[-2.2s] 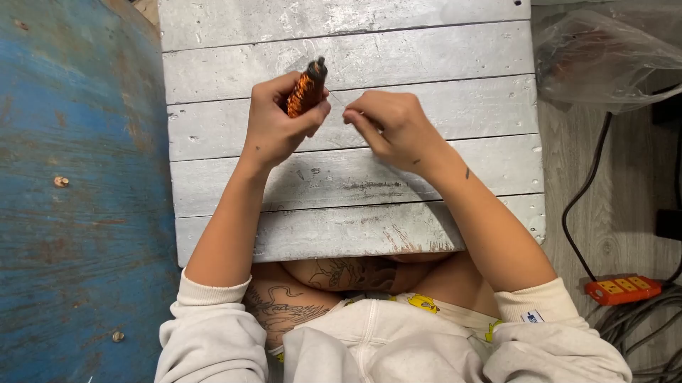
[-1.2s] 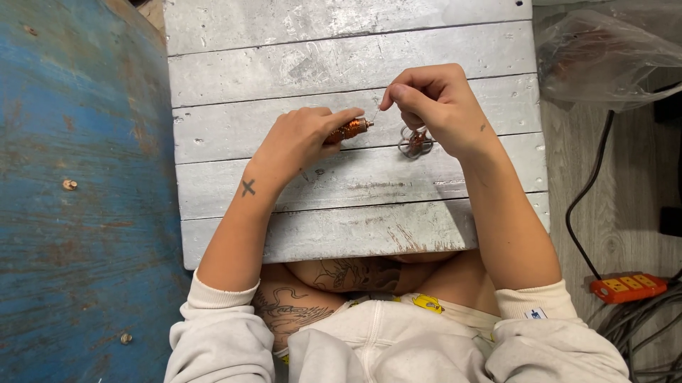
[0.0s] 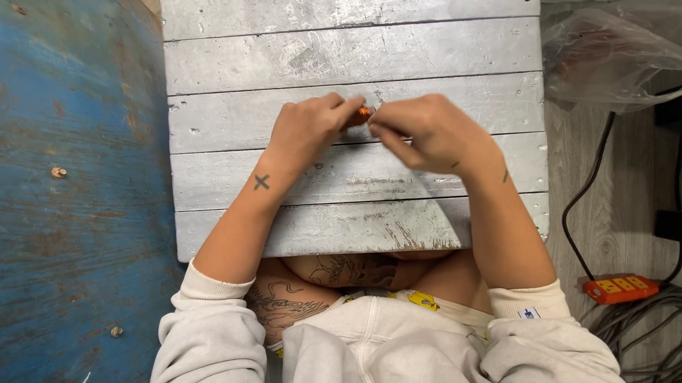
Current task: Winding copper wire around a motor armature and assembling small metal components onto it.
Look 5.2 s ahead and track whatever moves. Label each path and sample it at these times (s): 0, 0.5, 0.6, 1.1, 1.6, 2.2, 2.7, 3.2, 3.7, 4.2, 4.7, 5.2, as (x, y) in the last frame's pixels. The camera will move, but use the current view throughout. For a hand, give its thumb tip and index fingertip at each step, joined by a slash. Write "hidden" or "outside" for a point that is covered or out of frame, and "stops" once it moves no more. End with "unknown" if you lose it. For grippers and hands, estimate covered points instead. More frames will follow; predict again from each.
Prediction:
spindle wound with copper wire: (355, 117) (340, 102) (327, 85) (345, 107) (358, 123) (341, 114) (338, 111) (339, 106) (360, 140) (325, 103) (325, 91) (317, 82)
flower-shaped metal ring piece with copper wire: (429, 124) (439, 117) (441, 116) (429, 90) (418, 64) (375, 134) (396, 149) (398, 150) (401, 151) (404, 152) hidden hidden
left hand: (339, 118)/(360, 99) (356, 103)/(358, 81) (341, 92)/(344, 65) (340, 118)/(342, 95) (364, 128)/(373, 111) (331, 118)/(338, 99) (354, 117)/(349, 99) (340, 115)/(335, 93) (356, 141)/(361, 127) (340, 114)/(344, 91) (320, 102)/(321, 86) (315, 94)/(310, 84)
right hand: (378, 127)/(381, 136) (366, 108)/(373, 117) (355, 123)/(347, 131) (362, 117)/(363, 124) (375, 93)/(369, 94) (368, 110)/(358, 117) (365, 113)/(369, 125) (366, 121)/(376, 134) (393, 114)/(382, 115) (363, 118)/(356, 120) (360, 108)/(367, 112) (368, 125)/(368, 124)

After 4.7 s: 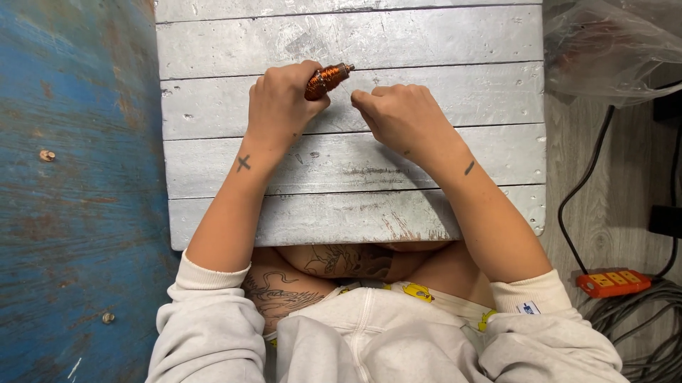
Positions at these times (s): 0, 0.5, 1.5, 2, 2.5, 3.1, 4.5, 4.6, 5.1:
spindle wound with copper wire: (323, 82) (314, 72) (340, 112) (333, 101) (313, 89) (255, 50) (184, 34) (171, 33) (147, 39)
flower-shaped metal ring piece with copper wire: hidden hidden hidden hidden (368, 109) (389, 69) (500, 13) (513, 8) (568, 9)
left hand: (317, 93)/(318, 77) (312, 86)/(308, 75) (363, 132)/(374, 91) (362, 124)/(364, 87) (344, 114)/(344, 72) (281, 49)/(284, 29) (163, 16)/(172, 7) (140, 17)/(163, 11) (112, 19)/(133, 10)
right hand: (359, 100)/(365, 104) (366, 118)/(366, 116) (374, 93)/(363, 93) (364, 117)/(346, 94) (348, 129)/(342, 96) (367, 71)/(363, 30) outside outside (599, 4)/outside

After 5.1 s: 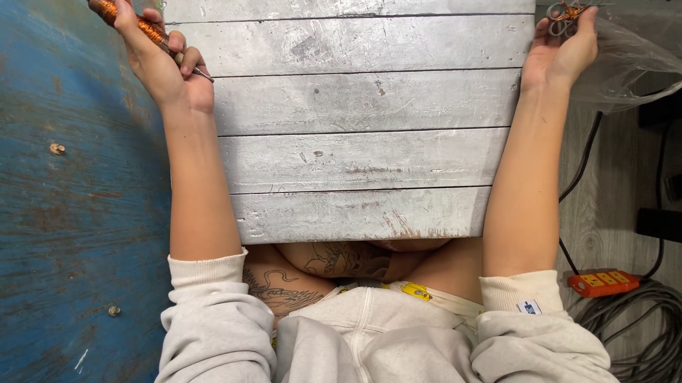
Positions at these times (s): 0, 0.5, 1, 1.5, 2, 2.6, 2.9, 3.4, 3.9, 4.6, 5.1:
spindle wound with copper wire: (152, 35) (212, 31) (324, 72) (314, 71) (356, 111) (325, 78) (361, 126) (338, 105) (325, 107) (347, 124) (328, 81)
flower-shaped metal ring piece with copper wire: (566, 17) (508, 31) (517, 34) (517, 34) (517, 34) (517, 34) (517, 34) (517, 34) (517, 34) (475, 45) (454, 74)
left hand: (118, 14)/(138, 6) (204, 11)/(215, 14) (350, 82)/(349, 57) (330, 84)/(332, 66) (346, 117)/(359, 91) (326, 90)/(329, 60) (351, 133)/(360, 109) (345, 123)/(337, 96) (340, 126)/(347, 105) (336, 136)/(329, 122) (327, 90)/(321, 75)
right hand: (596, 13)/(578, 6) (528, 12)/(544, 7) (349, 97)/(342, 64) (337, 117)/(349, 118) (378, 93)/(368, 92) (360, 130)/(361, 138) (384, 91)/(380, 96) (365, 133)/(369, 146) (367, 120)/(356, 127) (370, 79)/(364, 81) (365, 119)/(356, 116)

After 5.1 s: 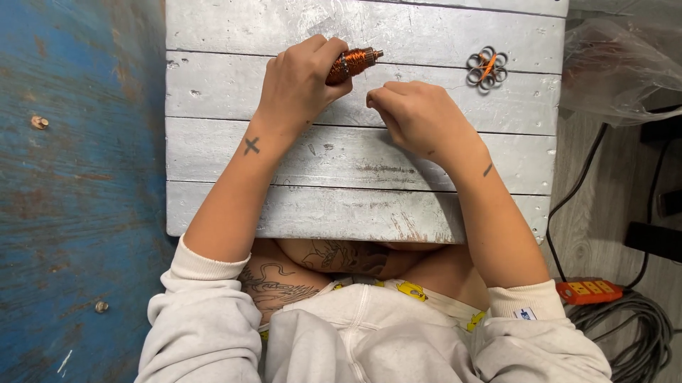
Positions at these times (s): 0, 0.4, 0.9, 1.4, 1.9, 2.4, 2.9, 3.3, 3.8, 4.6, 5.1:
spindle wound with copper wire: (345, 65) (374, 118) (356, 82) (350, 85) (351, 75) (381, 121) (382, 125) (374, 112) (350, 79) (281, 28) (248, 7)
flower-shaped metal ring piece with copper wire: (486, 69) (417, 118) (423, 151) (401, 115) (427, 75) (423, 103) (420, 129) (420, 117) (393, 117) (415, 86) (423, 61)
left hand: (343, 75)/(339, 58) (367, 127)/(380, 105) (356, 89)/(361, 67) (370, 97)/(376, 81) (359, 90)/(370, 42) (365, 127)/(385, 105) (375, 132)/(389, 103) (385, 130)/(412, 95) (378, 100)/(385, 62) (317, 40)/outside (281, 5)/outside
right hand: (382, 110)/(374, 105) (416, 81)/(406, 82) (393, 104)/(383, 110) (392, 95)/(376, 97) (389, 100)/(392, 106) (407, 95)/(408, 104) (397, 105)/(398, 19) (407, 80)/(395, 64) (388, 137)/(373, 100) (390, 115)/(382, 64) (395, 103)/(413, 34)

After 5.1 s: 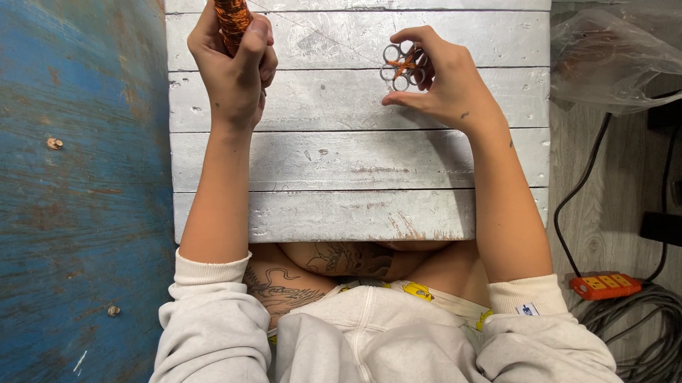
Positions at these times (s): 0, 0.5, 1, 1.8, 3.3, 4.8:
spindle wound with copper wire: (233, 27) (239, 27) (252, 30) (214, 27) (197, 29) (345, 91)
flower-shaped metal ring piece with copper wire: (404, 66) (420, 36) (411, 55) (429, 66) (477, 49) (482, 32)
left hand: (263, 23)/(261, 9) (271, 25)/(265, 18) (284, 33)/(276, 10) (231, 8)/(232, 7) outside/(188, 2) (363, 114)/(371, 81)
right hand: (382, 107)/(393, 41) (423, 32)/(422, 13) (413, 50)/(413, 40) (440, 49)/(432, 11) (482, 24)/(472, 14) (367, 112)/(349, 54)

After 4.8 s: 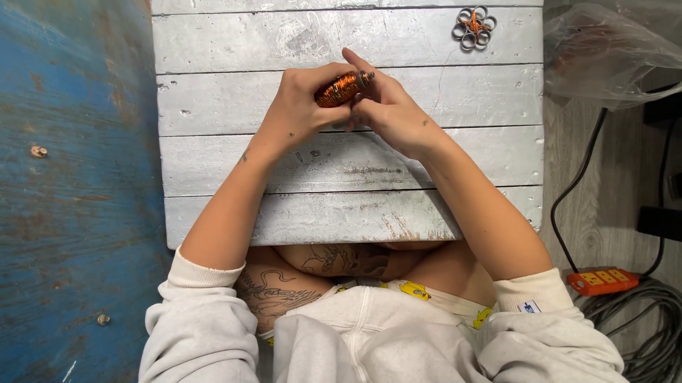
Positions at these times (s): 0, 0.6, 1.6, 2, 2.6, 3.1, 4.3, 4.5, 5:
spindle wound with copper wire: (337, 90) (305, 60) (328, 92) (268, 40) (369, 119) (342, 104) (336, 106) (330, 87) (347, 122)
flower-shaped metal ring piece with copper wire: (474, 28) (474, 28) (457, 53) (399, 102) (415, 104) hidden (443, 87) (407, 97) hidden
left hand: (355, 113)/(362, 80) (316, 71)/(320, 40) (353, 96)/(344, 77) (292, 33)/(286, 48) (364, 122)/(351, 112) (364, 117)/(370, 102) (344, 117)/(352, 103) (323, 94)/(327, 75) (335, 125)/(332, 112)
right hand: (359, 111)/(341, 53) (346, 111)/(331, 121) (366, 85)/(364, 100) (332, 132)/(334, 132) (404, 64)/(404, 67) (384, 66)/(369, 60) (377, 100)/(354, 91) (349, 113)/(349, 112) (365, 88)/(358, 92)

